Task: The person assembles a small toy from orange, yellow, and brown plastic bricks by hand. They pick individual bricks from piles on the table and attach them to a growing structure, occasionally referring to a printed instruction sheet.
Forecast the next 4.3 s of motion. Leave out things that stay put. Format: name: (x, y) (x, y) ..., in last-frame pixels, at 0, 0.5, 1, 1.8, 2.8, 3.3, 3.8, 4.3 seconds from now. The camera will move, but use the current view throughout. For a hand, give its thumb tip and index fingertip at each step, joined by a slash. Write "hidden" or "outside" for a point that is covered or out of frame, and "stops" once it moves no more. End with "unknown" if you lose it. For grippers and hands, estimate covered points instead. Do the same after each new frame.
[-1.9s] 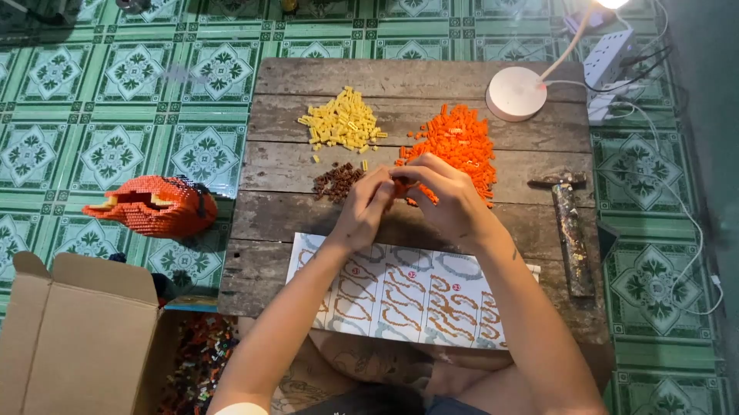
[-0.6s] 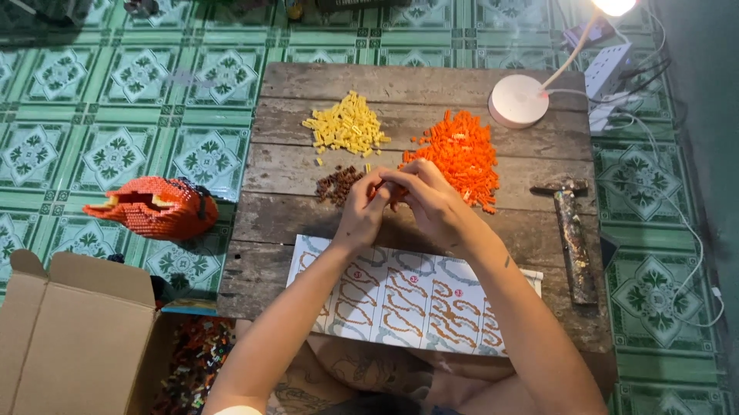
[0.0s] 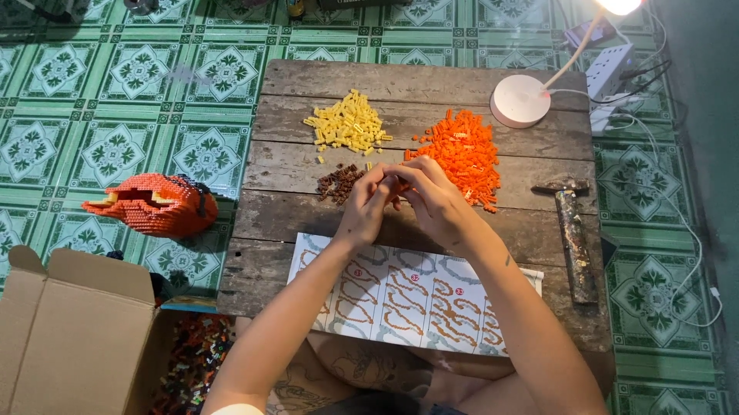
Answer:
orange brick assembly with yellow and brown pieces: (396, 190) (392, 192) (389, 178) (396, 177) (388, 166) (395, 173) (288, 146) (295, 157)
thin strip of orange and yellow bricks: hidden hidden (400, 177) (406, 175) (399, 168) (412, 173) (420, 146) (411, 164)
left hand: (389, 176)/(402, 190) (380, 174)/(399, 190) (396, 173)/(400, 164) (395, 175)/(398, 167) (402, 177)/(403, 155) (402, 178)/(411, 162) (291, 147)/(293, 134) (297, 140)/(294, 135)
right hand: (403, 188)/(386, 166) (402, 192)/(387, 169) (388, 200)/(395, 148) (395, 200)/(401, 150) (396, 201)/(401, 156) (412, 204)/(416, 171) (439, 157)/(437, 142) (422, 170)/(422, 164)

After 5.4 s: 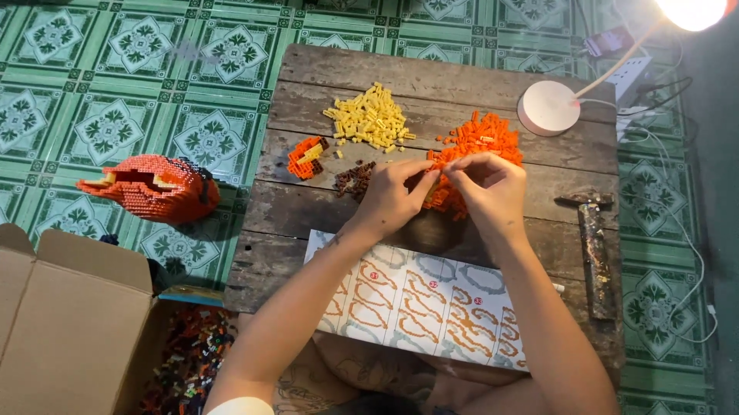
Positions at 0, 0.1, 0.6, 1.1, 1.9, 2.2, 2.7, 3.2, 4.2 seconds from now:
thin strip of orange and yellow bricks: (439, 168) (436, 169) (412, 179) (434, 180) (440, 180) (440, 177) (444, 174) (444, 169) (440, 174)
left hand: (434, 168)/(438, 166) (430, 164)/(430, 162) (406, 141)/(413, 135) (432, 172)/(435, 164) (432, 173)/(438, 161) (435, 175)/(440, 160) (431, 177)/(435, 166) (438, 173)/(438, 156) (430, 170)/(434, 159)
right hand: (444, 171)/(453, 166) (441, 171)/(452, 168) (431, 183)/(423, 174) (447, 167)/(446, 161) (449, 175)/(451, 170) (465, 152)/(463, 146) (447, 182)/(450, 177) (452, 168)/(450, 163) (452, 169)/(449, 165)

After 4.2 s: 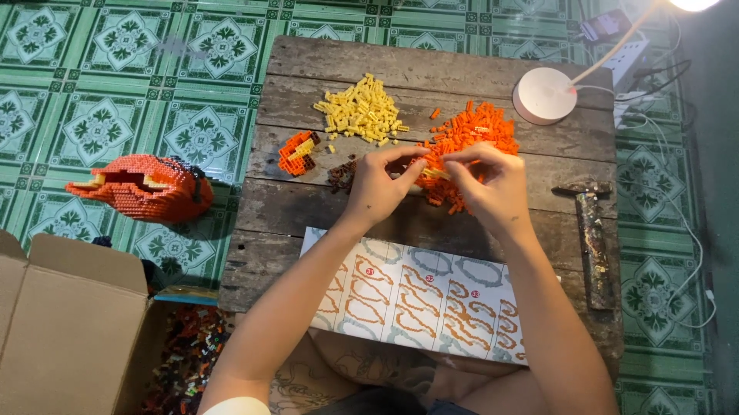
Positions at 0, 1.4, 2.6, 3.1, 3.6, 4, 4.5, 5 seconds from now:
thin strip of orange and yellow bricks: (434, 168) (435, 159) (432, 187) (428, 168) (420, 156) (417, 153) (423, 160) (422, 156)
right hand: (447, 164)/(444, 159) (442, 162)/(440, 156) (442, 172)/(442, 166) (448, 171)/(445, 167) (442, 167)/(438, 154) (444, 167)/(450, 152) (444, 161)/(441, 156) (474, 163)/(470, 145)

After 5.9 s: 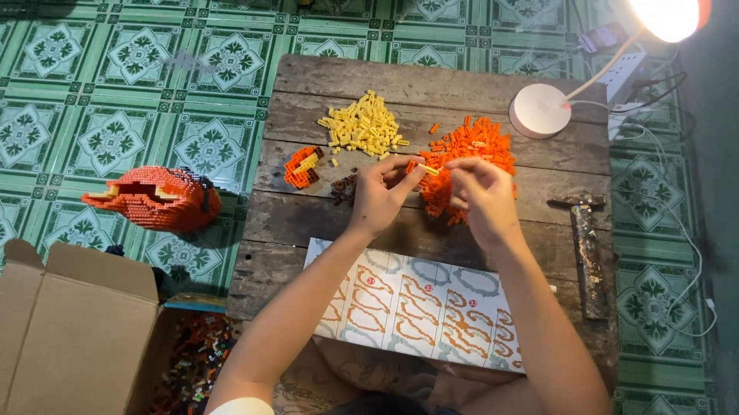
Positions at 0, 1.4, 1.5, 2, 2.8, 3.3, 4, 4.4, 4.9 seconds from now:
thin strip of orange and yellow bricks: (423, 168) (427, 165) (427, 165) (427, 166) (421, 170) (328, 137) (408, 155) (421, 156) (423, 163)
left hand: (422, 170)/(423, 161) (424, 171)/(425, 155) (425, 171)/(424, 156) (424, 170)/(425, 158) (424, 178)/(427, 164) (320, 141)/(329, 126) (400, 159)/(405, 148) (410, 160)/(412, 153) (419, 168)/(418, 163)
right hand: (452, 176)/(444, 165) (433, 172)/(436, 168) (432, 176)/(433, 173) (435, 173)/(437, 173) (575, 86)/(576, 84) (360, 135)/(361, 129) (415, 153)/(412, 149) (444, 156)/(440, 150) (429, 171)/(433, 165)

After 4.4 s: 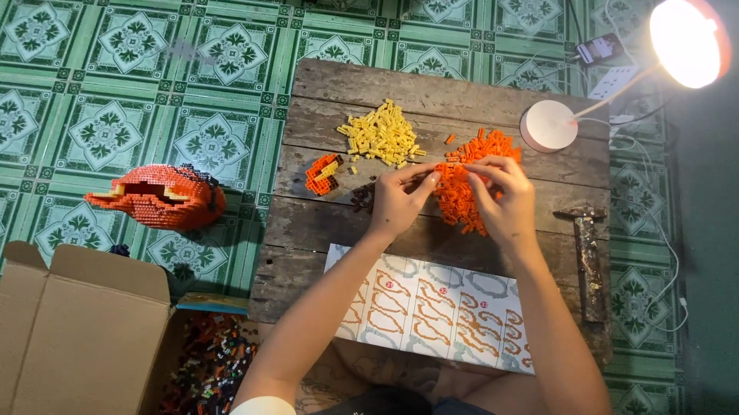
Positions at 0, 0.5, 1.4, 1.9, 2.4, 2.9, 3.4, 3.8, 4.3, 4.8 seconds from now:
thin strip of orange and yellow bricks: (448, 169) (449, 176) (452, 179) (464, 192) (455, 187) (452, 181) (449, 179) (453, 181) (454, 189) hidden
left hand: (438, 174)/(438, 166) (446, 183)/(444, 176) (448, 179)/(451, 175) (459, 197)/(466, 187) (451, 192)/(457, 178) (447, 185)/(452, 175) (443, 184)/(447, 173) (450, 188)/(449, 176) (451, 195)/(450, 185) (432, 167)/(435, 163)
right hand: (471, 171)/(468, 165) (453, 183)/(457, 178) (459, 181)/(462, 176) (483, 177)/(478, 170) (463, 185)/(462, 183) (477, 180)/(473, 171) (477, 180)/(468, 168) (461, 187)/(461, 184) (455, 189)/(456, 185) (478, 179)/(473, 172)

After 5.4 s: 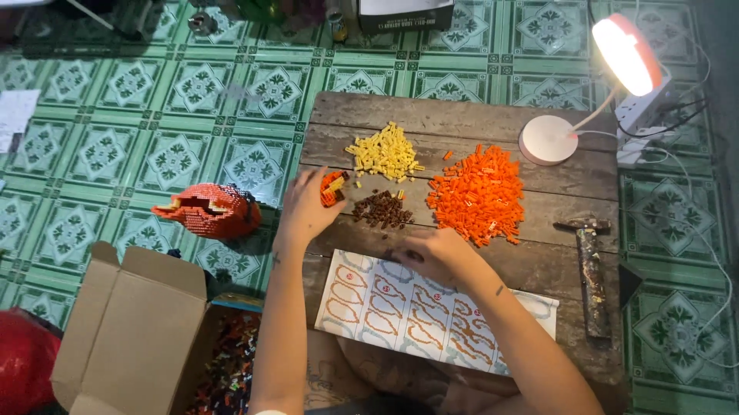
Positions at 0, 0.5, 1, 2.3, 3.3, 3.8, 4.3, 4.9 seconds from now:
orange brick assembly with yellow and brown pieces: (334, 188) (399, 208) (426, 202) (430, 202) (428, 199) (430, 201) (415, 198) (411, 191)
left hand: (347, 202)/(326, 169) (402, 229)/(390, 190) (429, 221)/(426, 183) (435, 204)/(441, 186) (433, 204)/(435, 192) (437, 209)/(437, 187) (425, 209)/(426, 183) (401, 207)/(418, 174)
right hand: (401, 256)/(403, 252) (420, 235)/(412, 222) (434, 211)/(440, 193) (429, 211)/(438, 187) (438, 211)/(436, 183) (435, 212)/(440, 184) (419, 206)/(423, 180) (417, 198)/(418, 173)

